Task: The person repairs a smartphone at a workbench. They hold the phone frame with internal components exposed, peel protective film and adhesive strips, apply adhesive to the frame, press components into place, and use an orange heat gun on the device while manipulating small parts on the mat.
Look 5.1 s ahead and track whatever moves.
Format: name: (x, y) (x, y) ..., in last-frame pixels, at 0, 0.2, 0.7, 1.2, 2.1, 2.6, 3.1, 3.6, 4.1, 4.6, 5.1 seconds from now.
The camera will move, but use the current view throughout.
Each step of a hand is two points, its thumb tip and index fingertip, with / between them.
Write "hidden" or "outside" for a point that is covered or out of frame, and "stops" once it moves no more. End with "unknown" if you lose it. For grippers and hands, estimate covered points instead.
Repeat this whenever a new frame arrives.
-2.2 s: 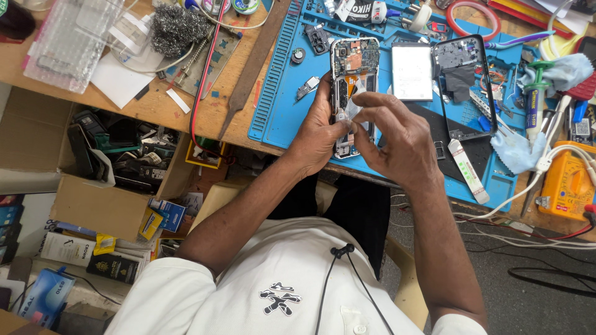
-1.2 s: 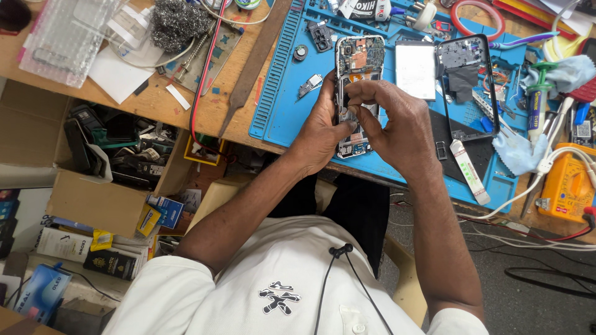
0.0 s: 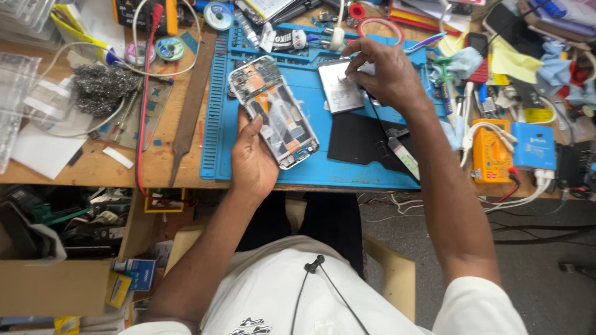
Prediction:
smartphone frame with screen: (274, 112) (283, 113) (288, 120) (283, 121) (345, 98) (257, 136) (268, 128) (270, 130) (264, 126) (260, 128) (259, 129)
motherboard with copper shields: (254, 77) (269, 76) (273, 85) (269, 89) (292, 77) (292, 77) (298, 79) (308, 115) stops
translucent protective film: (280, 118) (291, 118) (291, 127) (287, 130) (273, 136) (266, 140) (272, 134) (274, 136) (269, 135) (267, 137) (265, 138)
orange flex ribbon cable: (264, 104) (277, 105) (280, 112) (276, 116) (257, 127) (247, 133) (259, 121) (262, 122) (258, 120) (254, 123) (254, 124)
small blue circuit board: (300, 154) (307, 157) (307, 165) (307, 162) (298, 165) (294, 167) (294, 167) (293, 171) (291, 170) (285, 170) (284, 170)
left hand: (257, 120)/(255, 90) (246, 110)/(277, 92) (250, 113)/(289, 99) (250, 113)/(284, 96) (271, 112)/(269, 80) (205, 122)/(244, 95) (219, 105)/(266, 87) (224, 105)/(272, 89) (219, 106)/(267, 93) (212, 115)/(264, 97) (216, 118)/(263, 99)
right hand: (352, 78)/(349, 55) (372, 72)/(359, 55) (306, 129)/(306, 107) (284, 168)/(297, 129) (376, 118)/(360, 104) (331, 116)/(324, 100) (312, 86)/(295, 58) (318, 108)/(303, 91) (291, 127)/(285, 118) (312, 168)/(309, 160) (290, 193)/(289, 169)

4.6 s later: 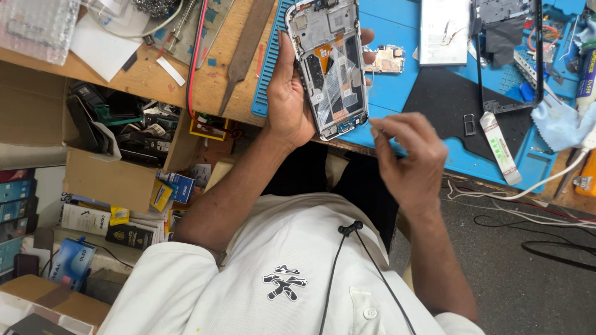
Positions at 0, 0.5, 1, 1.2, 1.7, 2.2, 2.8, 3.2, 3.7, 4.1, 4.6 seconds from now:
smartphone frame with screen: (329, 67) (328, 68) (332, 68) (334, 63) (339, 62) (348, 68) (347, 69) (346, 74) (344, 74) (337, 70) (332, 71)
translucent protective film: (334, 80) (332, 82) (337, 82) (339, 78) (342, 81) (347, 87) (348, 88) (348, 87) (346, 89) (342, 89) (339, 88)
orange flex ribbon cable: (323, 60) (324, 61) (327, 67) (331, 59) (335, 57) (344, 61) (343, 62) (341, 68) (340, 69) (333, 69) (330, 69)
left hand: (278, 39)/(344, 27) (282, 44)/(342, 30) (284, 57)/(346, 37) (286, 44)/(349, 28) (296, 39)/(360, 21) (305, 39)/(370, 37) (306, 36)/(371, 39) (301, 36)/(375, 41) (298, 45)/(369, 34) (288, 58)/(353, 26) (287, 56)/(353, 33)
right hand: (375, 128)/(375, 119) (341, 151)/(348, 124) (345, 151)/(352, 127) (342, 141)/(352, 131) (332, 123)/(343, 127) (337, 121)/(349, 122) (343, 118)/(354, 116) (334, 124)/(355, 126) (332, 127)/(345, 129) (335, 128)/(342, 128) (359, 84)/(367, 64)

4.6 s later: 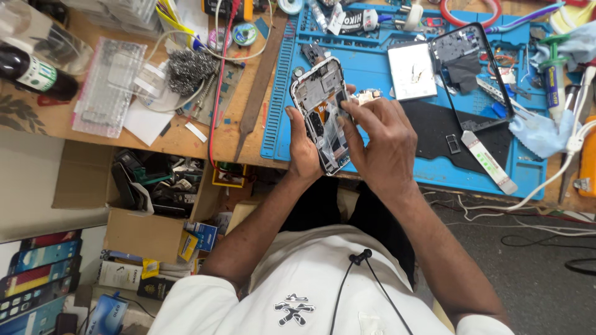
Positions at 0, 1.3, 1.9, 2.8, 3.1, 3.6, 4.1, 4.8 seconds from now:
smartphone frame with screen: (323, 115) (336, 111) (347, 115) (353, 122) (333, 119) (327, 111) (327, 112) (334, 117)
translucent protective film: (331, 128) (346, 119) (355, 130) (359, 144) (360, 148) (357, 128) (352, 123) (353, 110)
orange flex ribbon cable: (321, 114) (332, 107) (344, 116) (348, 123) (326, 131) (320, 123) (323, 124) (331, 123)
small blue circuit board: (342, 162) (345, 158) (343, 166) (341, 178) (316, 175) (319, 168) (332, 165) (342, 164)
left hand: (284, 109)/(336, 85) (298, 91)/(356, 91) (315, 104)/(363, 91) (327, 96)/(376, 98) (306, 90)/(329, 73) (294, 74)/(338, 75) (288, 80)/(342, 75) (302, 86)/(339, 82)
right hand: (345, 122)/(348, 106) (343, 127)/(345, 137) (333, 155)/(342, 172) (350, 160)/(361, 178) (366, 159)/(377, 179) (360, 136)/(377, 157) (388, 113)/(375, 104) (329, 100)/(324, 90)

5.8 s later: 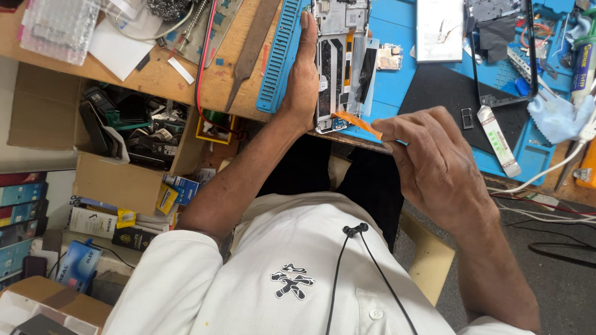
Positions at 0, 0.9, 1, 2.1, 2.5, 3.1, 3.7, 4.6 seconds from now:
smartphone frame with screen: (341, 60) (346, 67) (342, 65) (341, 63) (341, 64) (328, 60) (314, 67) (310, 67)
translucent protective film: (365, 75) (369, 75) (367, 79) (370, 59) (371, 60) (358, 58) (342, 50) (336, 53)
orange flex ribbon cable: (359, 122) (367, 89) (355, 73) (345, 91) stops
small blue circuit board: (339, 124) (342, 125) (343, 124) (340, 125) (340, 125) (345, 117) (346, 113) (363, 105)
left hand: (303, 29)/(327, 10) (310, 37)/(344, 19) (308, 26)/(359, 23) (299, 25)/(345, 19) (298, 26)/(362, 32) (287, 31)/(340, 18) (282, 72)/(291, 45) (285, 80)/(273, 56)
right hand: (389, 141)/(384, 124) (395, 74)/(389, 69) (383, 50)/(374, 39) (350, 117)/(354, 109) (352, 119)/(353, 108) (361, 112)/(359, 104) (349, 121)/(354, 116) (368, 113)/(371, 109)

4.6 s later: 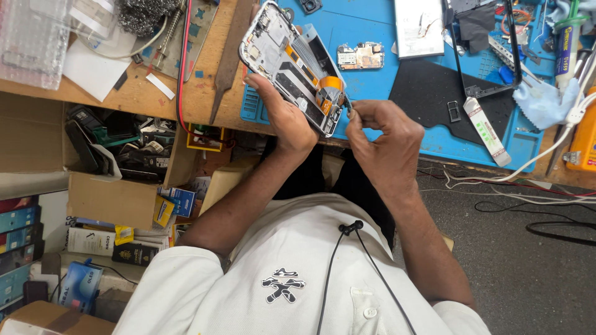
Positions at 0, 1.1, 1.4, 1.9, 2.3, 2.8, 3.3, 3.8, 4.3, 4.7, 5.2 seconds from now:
smartphone frame with screen: (293, 70) (306, 69) (311, 71) (307, 62) (299, 61) (310, 65) (309, 68) (311, 65) (304, 60) stops
translucent protective film: (319, 54) (338, 53) (344, 56) (339, 48) (336, 52) (347, 53) (340, 49) (342, 51) stops
orange flex ribbon cable: (331, 89) (330, 88) (332, 89) (337, 91) (329, 97) (334, 104) (339, 85) (351, 81) (407, 66) hidden hidden
small blue circuit board: (348, 106) hidden hidden (360, 105) (369, 110) stops
left hand: (269, 86)/(255, 61) (255, 40)/(303, 21) (261, 41)/(313, 25) (250, 46)/(298, 15) (243, 47)/(292, 14) (264, 62)/(314, 30) (259, 54)/(316, 28) (262, 51)/(314, 21) (253, 48)/(297, 17) (258, 47)/(310, 23) (256, 46)/(309, 23)
right hand: (354, 113)/(357, 110) (336, 118)/(340, 106) (340, 115)/(344, 108) (371, 106)/(375, 86) (398, 103)/(396, 89) (347, 106)/(337, 88) (346, 79)/(351, 59) (363, 94)/(371, 80) (420, 85)/(412, 73) (342, 121)/(348, 109) (352, 113)/(358, 97)

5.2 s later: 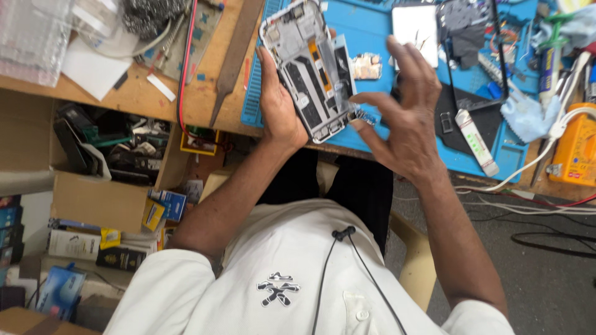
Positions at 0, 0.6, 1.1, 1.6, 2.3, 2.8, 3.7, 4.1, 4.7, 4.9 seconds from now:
smartphone frame with screen: (306, 71) (312, 78) (318, 79) (318, 78) (315, 78) (318, 80) (318, 80) (313, 79) (223, 58) (224, 72)
translucent protective film: (340, 65) (343, 74) (350, 82) (360, 81) (359, 84) (362, 84) (352, 95) (349, 82) (257, 45) (258, 55)
left hand: (259, 53)/(311, 33) (263, 52)/(318, 27) (271, 50)/(329, 33) (271, 44)/(332, 34) (270, 46)/(329, 36) (275, 45)/(324, 27) (274, 47)/(329, 33) (268, 50)/(311, 17) (165, 67)/(186, 24) (162, 87)/(190, 40)
right hand: (350, 121)/(356, 106) (342, 96)/(349, 69) (360, 73)/(363, 72) (375, 38)/(377, 53) (362, 97)/(368, 102) (370, 95)/(374, 97) (362, 99)/(362, 94) (361, 89)/(362, 98) (416, 85)/(412, 73) (426, 79)/(427, 65)

